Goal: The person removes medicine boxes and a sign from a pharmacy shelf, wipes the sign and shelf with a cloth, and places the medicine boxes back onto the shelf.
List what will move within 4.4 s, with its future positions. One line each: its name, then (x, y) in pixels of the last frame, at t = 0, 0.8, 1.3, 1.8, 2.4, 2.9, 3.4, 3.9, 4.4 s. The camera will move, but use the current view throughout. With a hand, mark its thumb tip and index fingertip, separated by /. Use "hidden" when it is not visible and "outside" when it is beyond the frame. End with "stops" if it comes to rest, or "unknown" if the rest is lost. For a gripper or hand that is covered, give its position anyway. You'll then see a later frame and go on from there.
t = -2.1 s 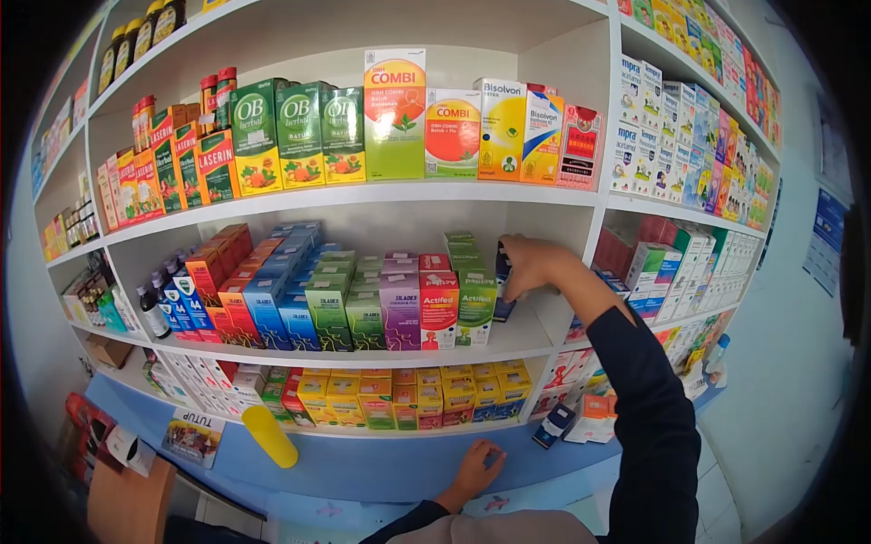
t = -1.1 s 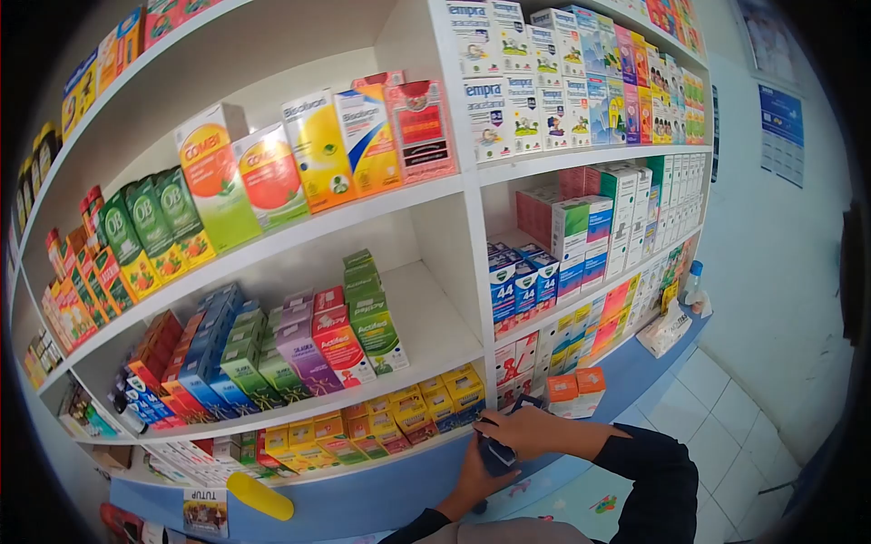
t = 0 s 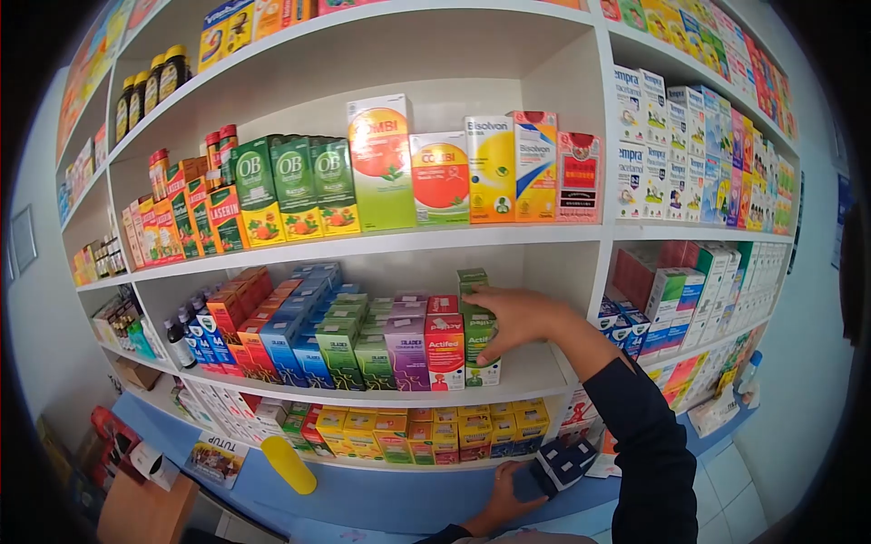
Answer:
bunch of green Actifed boxes: (480, 340) (530, 431) (468, 496) (466, 490) (535, 472) stops
bunch of red Actifed boxes: (445, 345) (445, 345) (445, 345) (445, 345) (445, 345) (445, 345) (469, 361) (460, 504) (456, 502)
grey-brown cleaning cloth: hidden hidden (520, 472) (531, 485) (576, 490) (568, 491) (572, 497) (472, 509) (477, 511)
left hand: (545, 497)/(523, 462) (522, 499)/(484, 460) (506, 513)/(481, 476) (491, 510)/(489, 485) (540, 500)/(512, 458) (452, 349)/(451, 274) (462, 397)/(471, 309) (462, 517)/(468, 461) (465, 516)/(459, 466)
right hand: (488, 364)/(469, 295) (540, 468)/(522, 418) (529, 457)/(514, 445) (535, 478)/(526, 479) (576, 483)/(566, 481) (569, 490)/(561, 484) (569, 498)/(563, 489) (453, 524)/(467, 493) (466, 519)/(467, 496)

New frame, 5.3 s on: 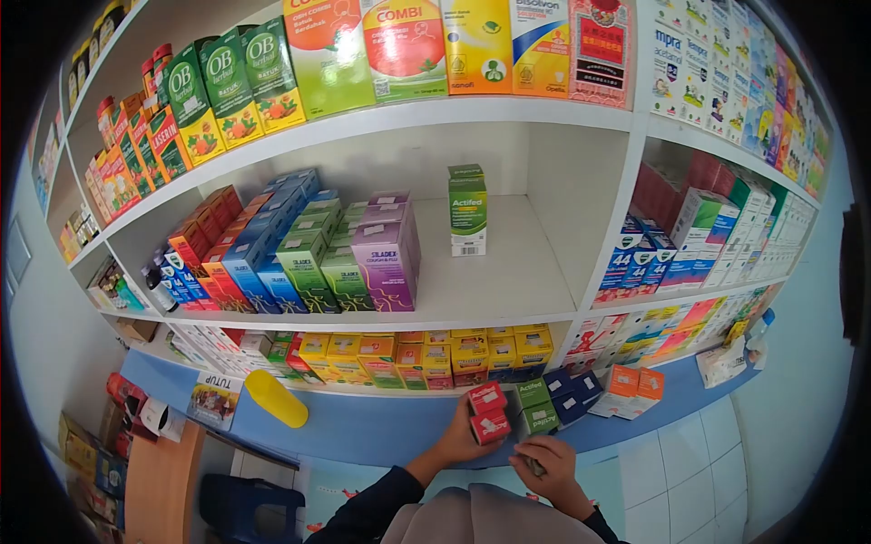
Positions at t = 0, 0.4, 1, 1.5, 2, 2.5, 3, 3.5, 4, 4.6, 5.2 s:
bunch of red Actifed boxes: (487, 413) (505, 405) stops
bunch of green Actifed boxes: (468, 211) (468, 211) (467, 224) (470, 236) (380, 418) (388, 424) (428, 420) (473, 416) stops
bunch of purple Siladex boxes: (388, 256) (388, 256) (388, 256) (388, 256) (388, 256) (388, 256) (388, 256) (388, 256) (386, 260) (367, 432) (370, 429)
grey-brown cleaning cloth: (532, 464) (556, 423) hidden hidden (362, 484) (417, 419) (505, 448) (538, 390) (471, 417) (389, 442) hidden
left hand: (501, 444)/(484, 395) (514, 440)/(483, 396) (474, 445)/(453, 417) (429, 449)/(420, 428) (406, 470)/(391, 401) (408, 463)/(406, 438) (458, 451)/(427, 409) (490, 453)/(457, 396) (426, 449)/(384, 413) (388, 475)/(334, 389) (392, 451)/(355, 394)
right hand: (510, 460)/(517, 448) (533, 413)/(546, 392) (457, 232)/(430, 171) (491, 268)/(465, 233) (363, 480)/(349, 465) (426, 414)/(402, 403) (527, 429)/(495, 430) (499, 394)/(515, 356) (386, 288)/(395, 183) (390, 482)/(346, 407) (348, 415)/(346, 391)

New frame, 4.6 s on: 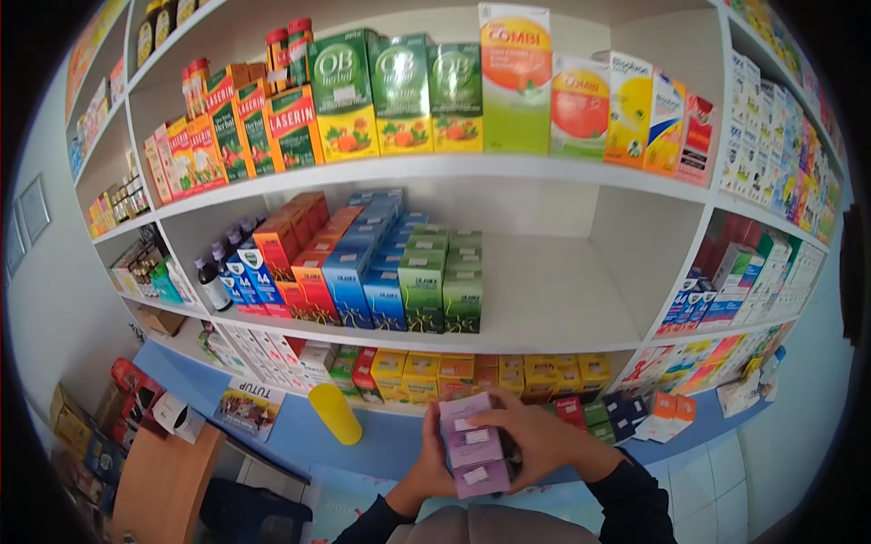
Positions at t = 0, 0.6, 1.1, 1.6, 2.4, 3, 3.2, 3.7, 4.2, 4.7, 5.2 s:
bunch of purple Siladex boxes: (474, 446) (442, 449) (457, 447) (466, 442) (506, 442) stops
bunch of green Siladex boxes: (463, 286) (463, 286) (463, 286) (463, 286) (463, 286) (466, 285) (467, 288) (445, 368) (404, 437) (404, 441) (413, 439)
grey-brown cleaning cloth: (510, 450) hidden hidden hidden (527, 300) (509, 263) (513, 274) (501, 365) (437, 459) (435, 465) (381, 441)
left hand: (490, 485)/(443, 405) (462, 469)/(431, 413) (461, 473)/(435, 413) (474, 476)/(450, 413) (504, 478)/(488, 424) (497, 366)/(475, 330) (501, 365)/(471, 330) (456, 446)/(410, 420) (398, 475)/(373, 446) (396, 470)/(377, 425) (401, 458)/(397, 433)
right hand: (503, 489)/(471, 420) (437, 432)/(437, 409) (452, 423)/(439, 410) (486, 450)/(471, 429) (475, 315)/(463, 244) (480, 241)/(479, 250) (483, 242)/(479, 248) (483, 338)/(479, 327) (433, 443)/(443, 429) (423, 458)/(437, 450) (383, 452)/(382, 440)

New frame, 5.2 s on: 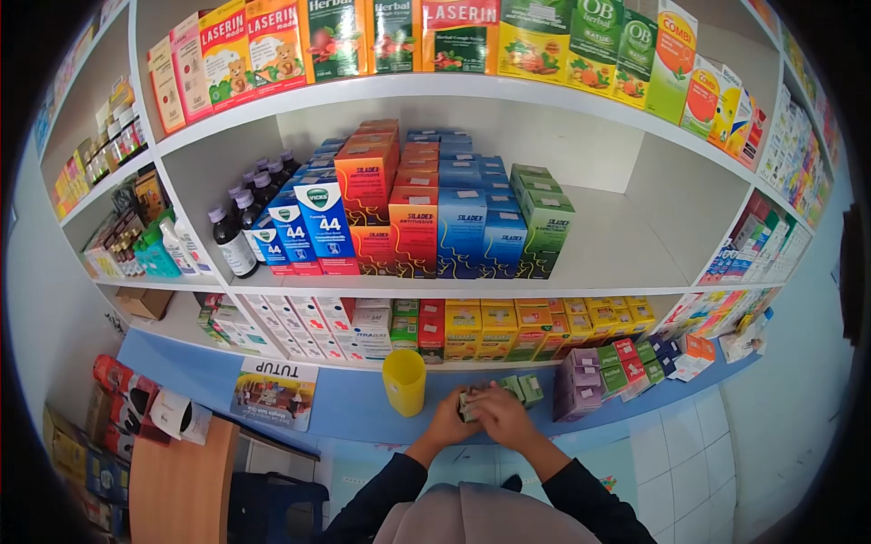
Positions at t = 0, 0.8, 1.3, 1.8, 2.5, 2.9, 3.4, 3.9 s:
grey-brown cleaning cloth: (471, 405) (515, 385) (527, 381) (538, 377) (664, 258) (612, 256) (576, 273) (674, 252)
left hand: (488, 420)/(477, 393) (490, 420)/(476, 390) (490, 419)/(475, 389) (490, 420)/(473, 387) (470, 416)/(451, 405) (459, 424)/(441, 409) (461, 430)/(453, 413) (455, 432)/(446, 414)
right hand: (476, 416)/(471, 404) (515, 386)/(504, 376) (519, 390)/(520, 376) (539, 380)/(533, 369) (661, 263)/(665, 254) (604, 266)/(600, 259) (568, 297)/(565, 272) (670, 243)/(683, 229)

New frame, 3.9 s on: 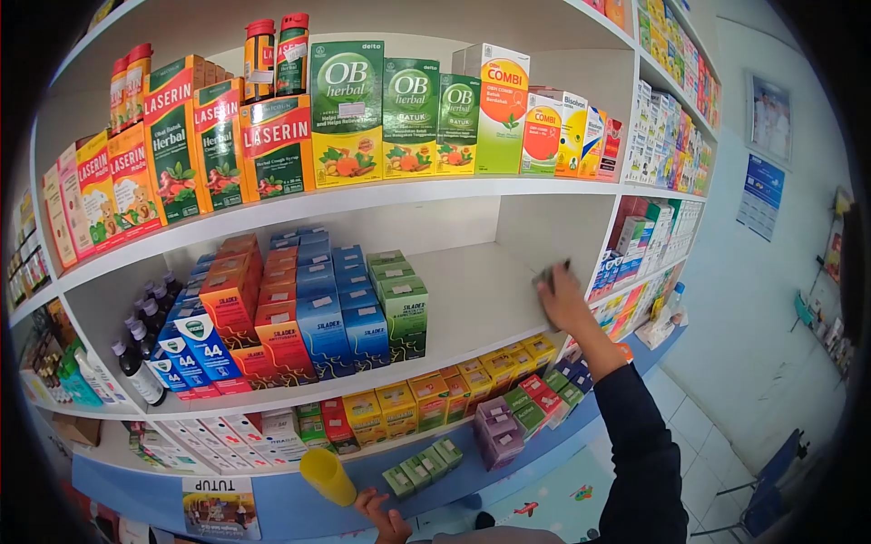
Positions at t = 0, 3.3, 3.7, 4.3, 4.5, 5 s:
grey-brown cleaning cloth: (550, 286) (475, 311) (460, 338) (547, 437) (588, 427) (630, 424)
right hand: (543, 279)/(554, 261) (483, 313)/(473, 318) (470, 344)/(460, 348) (561, 404)/(540, 412) (611, 408)/(583, 403) (641, 428)/(633, 422)

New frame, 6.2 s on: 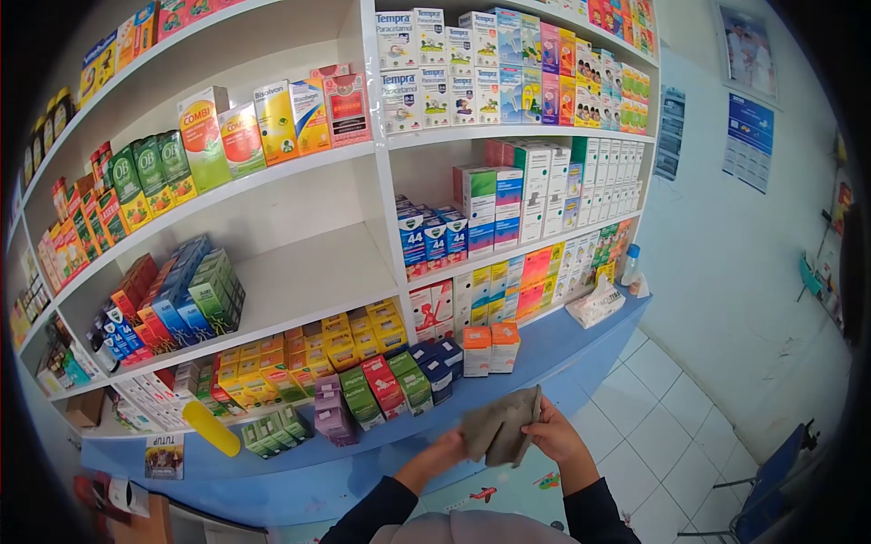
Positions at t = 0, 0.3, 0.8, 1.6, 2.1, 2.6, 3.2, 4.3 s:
grey-brown cleaning cloth: (501, 427) (486, 429) (467, 449) (489, 435) (480, 450) (474, 453) (464, 435) (402, 429)
left hand: (458, 427)/(471, 421) (458, 438)/(450, 416) (450, 453)/(452, 432) (461, 464)/(475, 460) (442, 436)/(452, 428) (444, 448)/(457, 441) (429, 429)/(438, 425) (389, 428)/(398, 423)
right hand: (524, 427)/(522, 395) (521, 432)/(522, 406) (498, 444)/(492, 429) (525, 432)/(512, 426) (506, 447)/(492, 452) (499, 453)/(491, 456) (508, 443)/(478, 445) (399, 433)/(397, 415)

